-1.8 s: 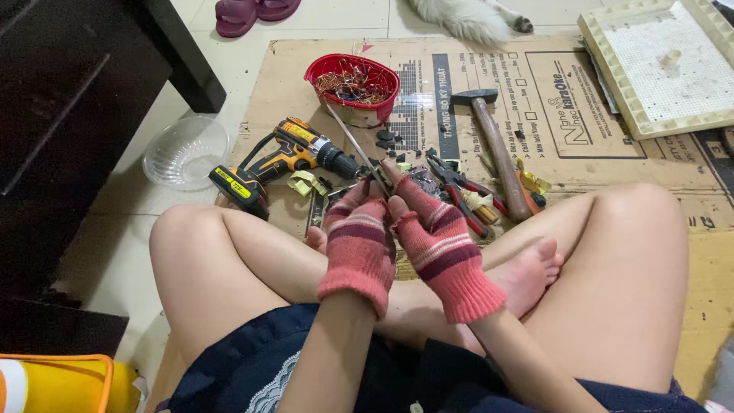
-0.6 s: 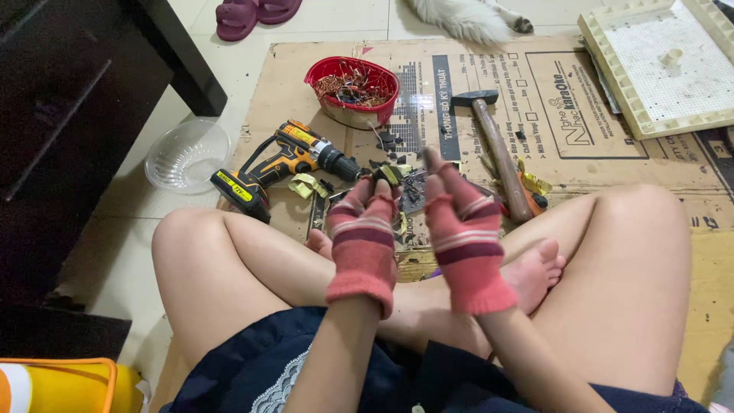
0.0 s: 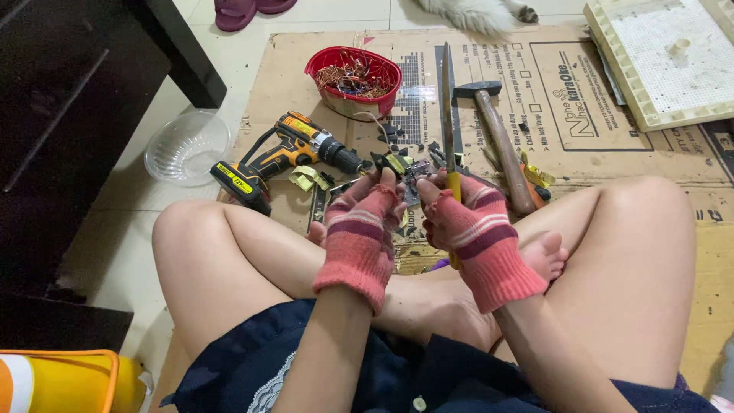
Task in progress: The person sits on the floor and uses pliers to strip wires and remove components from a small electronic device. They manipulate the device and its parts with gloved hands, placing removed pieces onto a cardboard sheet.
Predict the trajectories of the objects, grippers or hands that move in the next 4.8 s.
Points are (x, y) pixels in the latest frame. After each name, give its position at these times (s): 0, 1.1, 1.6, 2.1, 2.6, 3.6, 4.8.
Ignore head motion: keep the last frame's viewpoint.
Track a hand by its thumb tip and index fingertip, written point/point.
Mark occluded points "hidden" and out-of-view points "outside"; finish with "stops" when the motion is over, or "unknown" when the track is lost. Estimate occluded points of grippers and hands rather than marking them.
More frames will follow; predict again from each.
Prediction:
yellow-handled knife: (451, 164) (464, 164) (432, 228) stops
small black transformer with yellow tape and copper wire: (391, 165) (395, 166) (418, 161) (428, 157) (452, 166) (440, 180) (451, 173)
left hand: (393, 169)/(386, 169) (404, 169)/(393, 166) (426, 173)/(418, 168) (435, 172)/(434, 158) (446, 166)/(442, 183) (444, 192)/(436, 186) (454, 181)/(446, 167)
right hand: (420, 184)/(422, 184) (430, 159)/(434, 175) (471, 143)/(463, 142) (452, 167)/(457, 165) (475, 148)/(473, 177) (464, 188)/(458, 191) (469, 181)/(459, 173)

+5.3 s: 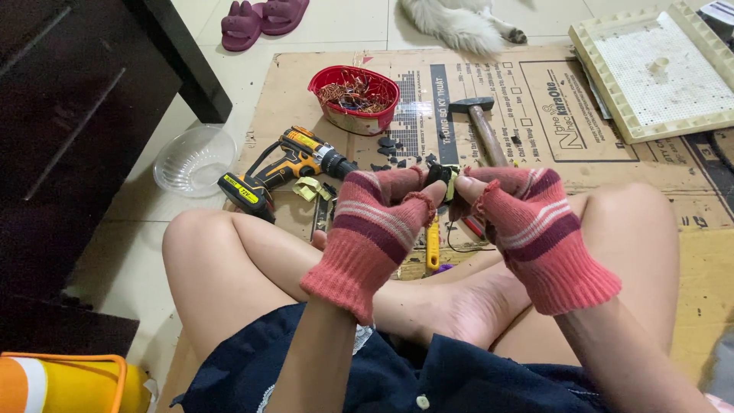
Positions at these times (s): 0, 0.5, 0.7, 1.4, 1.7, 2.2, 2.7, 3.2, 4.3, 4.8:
small black transformer with yellow tape and copper wire: (443, 179) (436, 172) (440, 170) (441, 172) (438, 174) (439, 190) (445, 183) (439, 171) (431, 192) (434, 193)
left hand: (436, 188)/(429, 173) (434, 188)/(432, 169) (442, 185)/(441, 159) (433, 184)/(441, 163) (423, 190)/(435, 166) (424, 198)/(432, 179) (436, 194)/(436, 174) (421, 185)/(430, 162) (434, 205)/(421, 186) (442, 198)/(429, 184)
right hand: (464, 183)/(450, 178) (460, 183)/(446, 169) (452, 183)/(446, 163) (455, 183)/(468, 159) (465, 181)/(460, 168) (462, 196)/(453, 190) (467, 191)/(472, 188) (470, 169)/(470, 170) (444, 191)/(445, 185) (457, 196)/(451, 185)

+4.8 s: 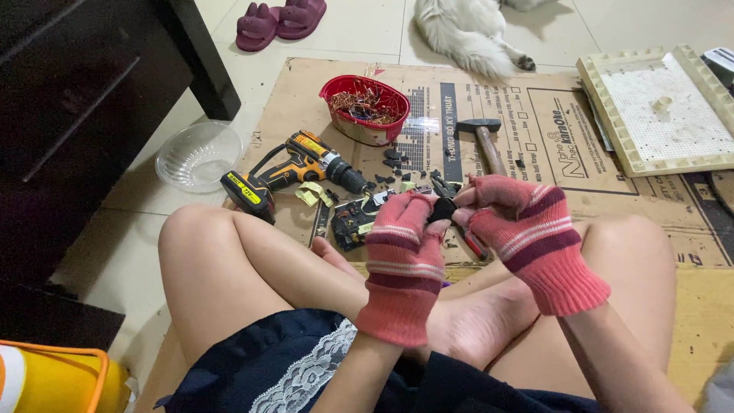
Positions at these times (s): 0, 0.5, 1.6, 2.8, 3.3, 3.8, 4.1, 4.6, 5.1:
small black transformer with yellow tape and copper wire: (443, 210) (443, 220) (469, 197) (445, 221) (436, 236) (432, 254) (436, 255) (439, 247) (436, 252)
left hand: (450, 216)/(439, 200) (449, 230)/(442, 212) (419, 197)/(433, 198) (430, 200)/(448, 216) (432, 207)/(430, 226) (431, 231)/(432, 245) (431, 235)/(432, 247) (432, 227)/(434, 240) (432, 232)/(435, 252)
right hand: (465, 215)/(460, 203) (459, 224)/(458, 218) (487, 187)/(466, 195) (464, 229)/(460, 214) (463, 239)/(453, 231) (456, 259)/(449, 248) (467, 258)/(450, 254) (468, 251)/(453, 242) (457, 262)/(453, 248)

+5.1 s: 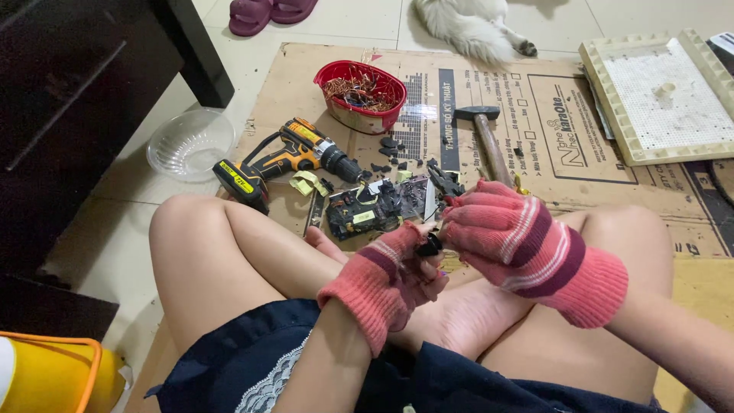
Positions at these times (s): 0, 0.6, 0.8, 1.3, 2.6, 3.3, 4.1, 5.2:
small black transformer with yellow tape and copper wire: (429, 243) (432, 236) (435, 238) (434, 232) (423, 230) (451, 204) (466, 215) (458, 203)
left hand: (426, 223)/(429, 243) (430, 213)/(428, 233) (431, 215)/(426, 234) (424, 202)/(431, 233) (421, 208)/(424, 234) (434, 188)/(465, 196) (465, 198)/(463, 203) (476, 216)/(453, 212)
right hand: (449, 254)/(445, 239) (447, 236)/(446, 229) (446, 238)/(446, 232) (450, 231)/(454, 235) (435, 222)/(437, 222) (475, 205)/(469, 196) (472, 210)/(471, 222) (465, 216)/(460, 211)

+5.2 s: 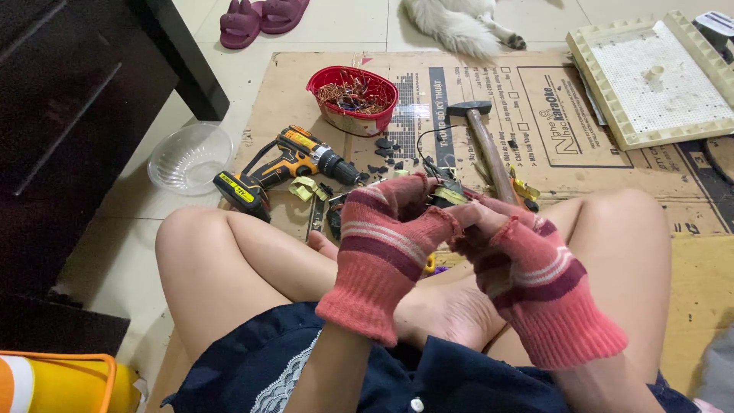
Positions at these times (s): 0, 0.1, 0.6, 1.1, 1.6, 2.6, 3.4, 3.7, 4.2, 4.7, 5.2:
small black transformer with yellow tape and copper wire: (448, 197) (448, 197) (447, 200) (438, 211) (437, 221) (438, 213) (437, 213) (428, 208) (424, 215) (413, 212) (415, 204)
left hand: (466, 209)/(444, 206) (467, 209)/(454, 208) (457, 209)/(450, 180) (454, 235)/(432, 194) (447, 257)/(433, 218) (458, 228)/(429, 231) (437, 234)/(436, 199) (450, 225)/(431, 198) (433, 228)/(420, 197) (419, 227)/(408, 201) (422, 200)/(411, 198)
right hand: (456, 210)/(451, 205) (471, 210)/(460, 195) (448, 215)/(455, 201) (462, 213)/(461, 208) (455, 231)/(454, 228) (462, 221)/(470, 224) (454, 215)/(452, 206) (467, 212)/(454, 211) (437, 211)/(442, 213) (426, 209)/(431, 205) (447, 204)/(429, 202)

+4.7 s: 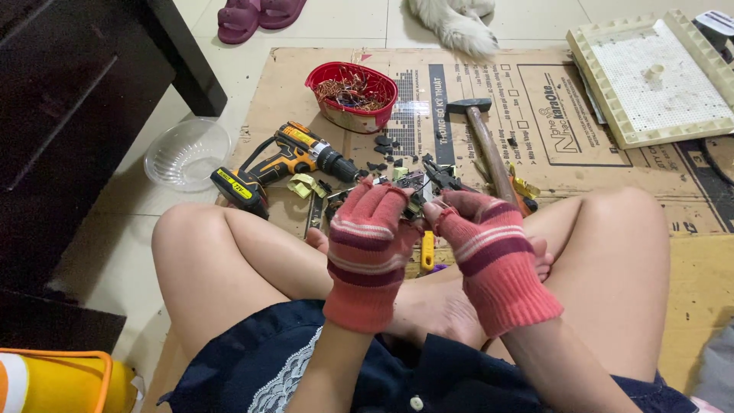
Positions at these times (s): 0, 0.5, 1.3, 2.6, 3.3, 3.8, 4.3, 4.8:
small black transformer with yellow tape and copper wire: (414, 209) (416, 201) (371, 179) (428, 204) (443, 220) (458, 217) (445, 221) (411, 211)
left hand: (420, 224)/(410, 197) (423, 196)/(412, 195) (349, 181)/(382, 164) (445, 222)/(431, 190) (444, 225)/(444, 214) (446, 225)/(460, 213) (441, 215)/(449, 190) (429, 211)/(428, 197)
right hand: (427, 206)/(432, 202) (448, 200)/(430, 199) (468, 201)/(469, 213) (475, 177)/(484, 180) (452, 224)/(458, 240) (478, 220)/(508, 248) (477, 196)/(492, 220) (464, 209)/(482, 202)

